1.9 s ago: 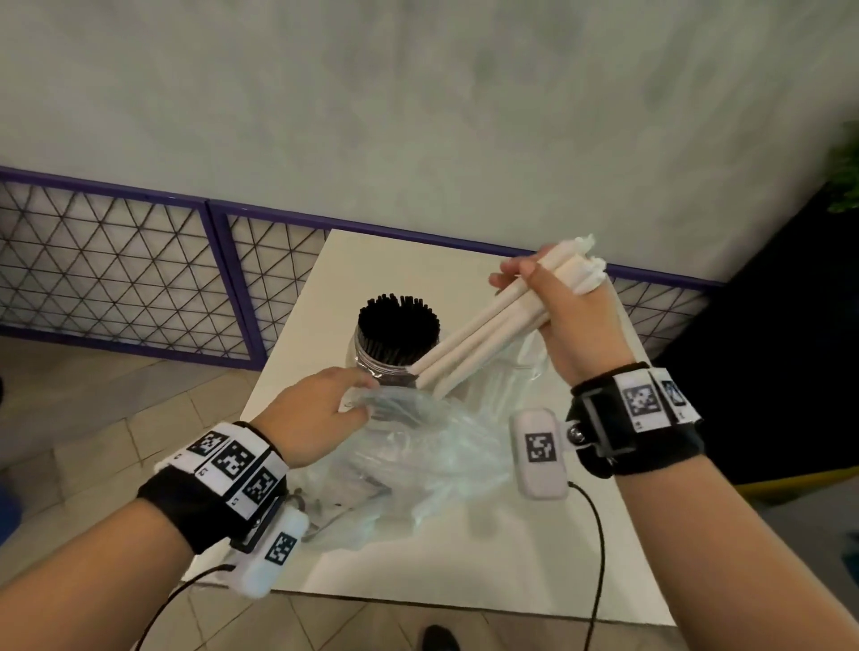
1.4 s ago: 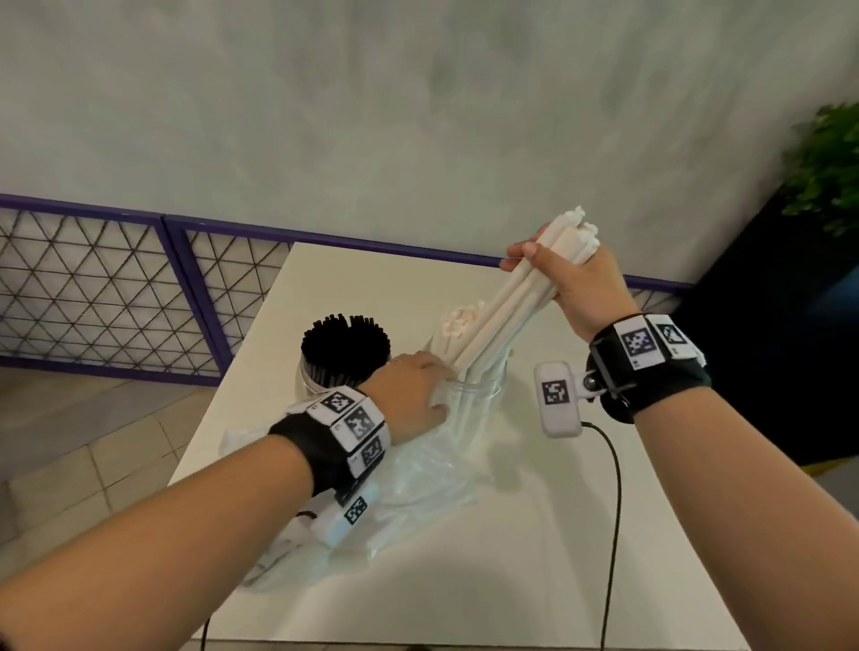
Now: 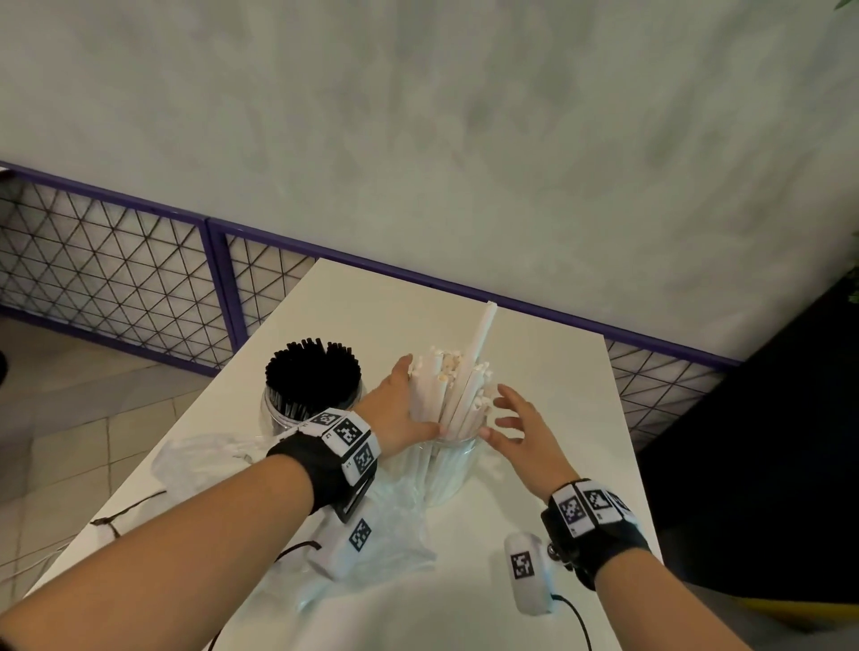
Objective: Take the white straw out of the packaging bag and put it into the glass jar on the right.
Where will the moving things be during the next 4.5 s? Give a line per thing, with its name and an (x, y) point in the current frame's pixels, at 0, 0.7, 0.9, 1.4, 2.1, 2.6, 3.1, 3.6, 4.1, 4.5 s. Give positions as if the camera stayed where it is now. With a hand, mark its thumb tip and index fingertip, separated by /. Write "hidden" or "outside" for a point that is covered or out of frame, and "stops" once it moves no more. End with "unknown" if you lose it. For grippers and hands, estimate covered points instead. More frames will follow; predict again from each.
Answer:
left hand: (444, 430)/(408, 355) (441, 408)/(416, 348) (438, 410)/(414, 350) (436, 412)/(416, 350) (435, 415)/(405, 351) (440, 416)/(423, 349) (430, 399)/(416, 349) (434, 381)/(416, 339) (423, 391)/(415, 345) (373, 396)/(380, 362)
right hand: (480, 429)/(496, 386) (487, 383)/(496, 352) (500, 398)/(492, 368) (478, 391)/(470, 368) (504, 357)/(512, 337) (429, 410)/(487, 334) (436, 409)/(465, 348) (436, 408)/(465, 344) (425, 414)/(425, 363) (408, 399)/(416, 348)

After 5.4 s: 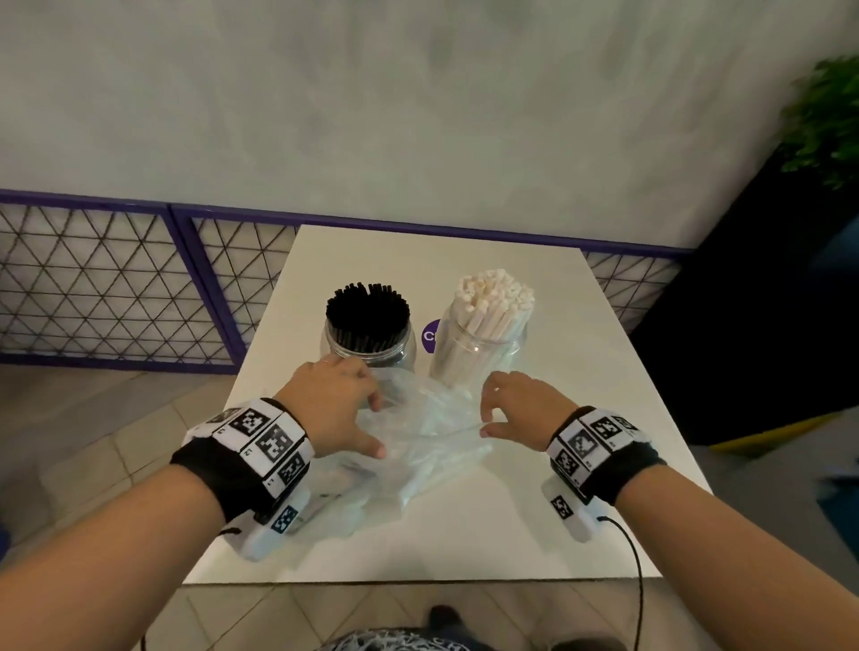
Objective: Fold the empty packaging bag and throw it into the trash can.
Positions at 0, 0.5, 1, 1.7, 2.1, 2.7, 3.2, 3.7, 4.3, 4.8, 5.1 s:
clear plastic packaging bag: (416, 436) (413, 398) (402, 405) (449, 323) (462, 323) (441, 370) (454, 340) (478, 315) (488, 304) (489, 318) (493, 326)
left hand: (390, 451)/(379, 410) (305, 372)/(301, 369) (370, 328)/(369, 234) (353, 329)/(338, 305) (315, 260)/(313, 268) (380, 253)/(376, 263) (317, 351)/(320, 349) (312, 322)/(318, 315) (325, 298)/(316, 295) (326, 294)/(323, 297) (328, 287)/(320, 288)
right hand: (477, 432)/(485, 421) (549, 332)/(547, 342) (367, 337)/(375, 270) (547, 200)/(541, 193) (611, 225)/(606, 216) (405, 300)/(421, 237) (539, 214)/(531, 220) (608, 168)/(604, 167) (622, 171)/(615, 174) (623, 197)/(614, 195) (645, 212)/(635, 211)

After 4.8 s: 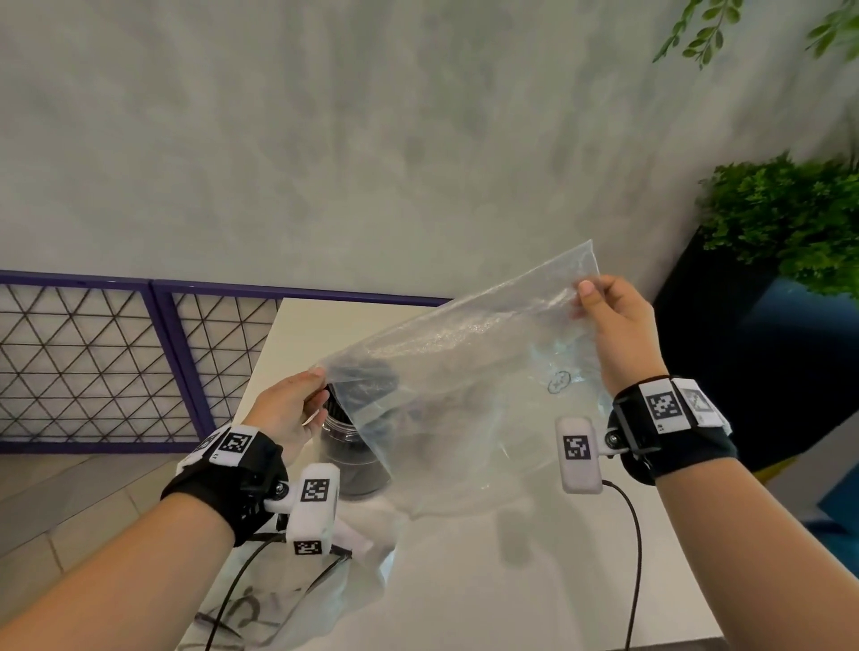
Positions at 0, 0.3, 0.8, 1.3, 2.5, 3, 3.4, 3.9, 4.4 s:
clear plastic packaging bag: (476, 387) (481, 394) (479, 395) (490, 387) (490, 363) (429, 253) (398, 353) (403, 408) (415, 385)
left hand: (324, 370)/(321, 373) (326, 363)/(319, 365) (331, 351)/(330, 358) (349, 348)/(352, 333) (414, 364)/(407, 317) (344, 321)/(360, 322) (322, 381)/(341, 381) (308, 412)/(324, 380) (355, 393)/(322, 397)
right hand: (584, 283)/(577, 282) (603, 295)/(595, 294) (598, 294)/(590, 295) (618, 288)/(609, 293) (590, 244)/(583, 237) (540, 354)/(530, 361) (508, 409)/(505, 411) (478, 428)/(477, 382) (507, 367)/(512, 365)

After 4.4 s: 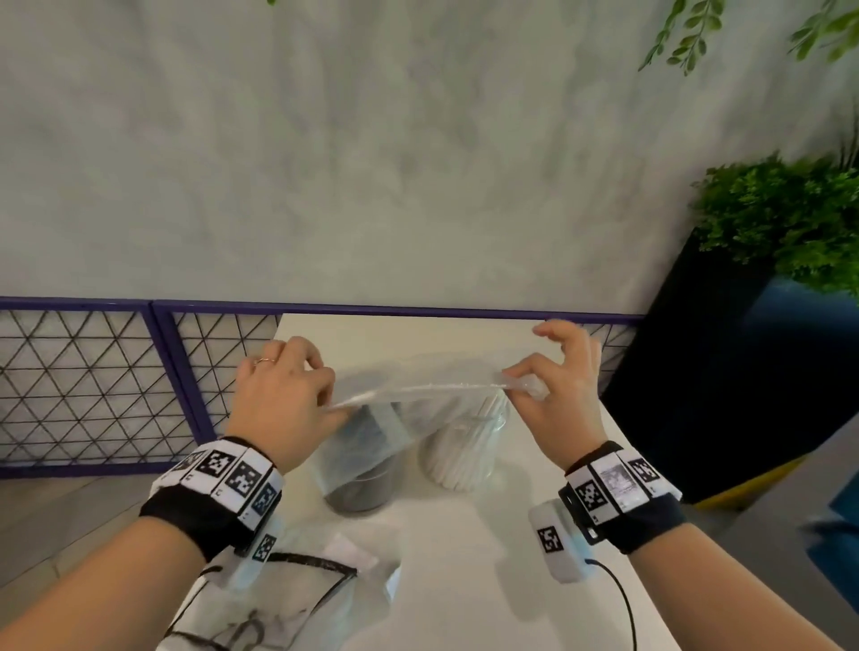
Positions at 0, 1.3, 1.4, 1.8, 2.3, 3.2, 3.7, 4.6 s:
clear plastic packaging bag: (413, 400) (413, 421) (409, 425) (392, 428) (421, 436) (423, 397) (418, 415) (464, 430)
left hand: (354, 411)/(321, 415) (425, 421)/(422, 374) (416, 414)/(401, 376) (382, 373)/(351, 390) (417, 380)/(408, 404) (400, 408)/(399, 387) (393, 399)/(409, 379) (456, 451)/(456, 382)
right hand: (505, 378)/(510, 377) (429, 436)/(421, 393) (427, 435)/(422, 384) (471, 426)/(468, 424) (395, 492)/(399, 388) (446, 387)/(455, 367) (452, 419)/(420, 398) (450, 416)/(445, 391)

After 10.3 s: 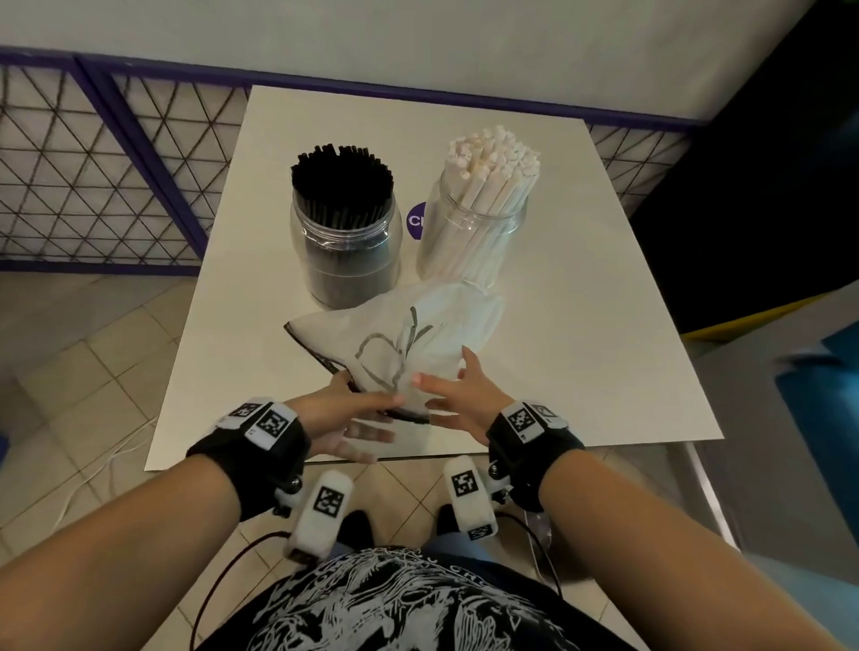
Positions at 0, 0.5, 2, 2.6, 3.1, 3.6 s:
frosted Dazy bag with black zip edge: (400, 346) (398, 358) (399, 378) (390, 323) (405, 340) (420, 321)
left hand: (410, 407)/(382, 386) (297, 401)/(288, 360) (319, 377)/(310, 374) (402, 312)/(401, 301) (409, 303)/(409, 299) (455, 325)/(423, 256)
right hand: (412, 381)/(458, 347) (510, 396)/(512, 359) (488, 366)/(487, 363) (383, 383)/(377, 360) (392, 385)/(390, 289) (423, 326)/(417, 292)

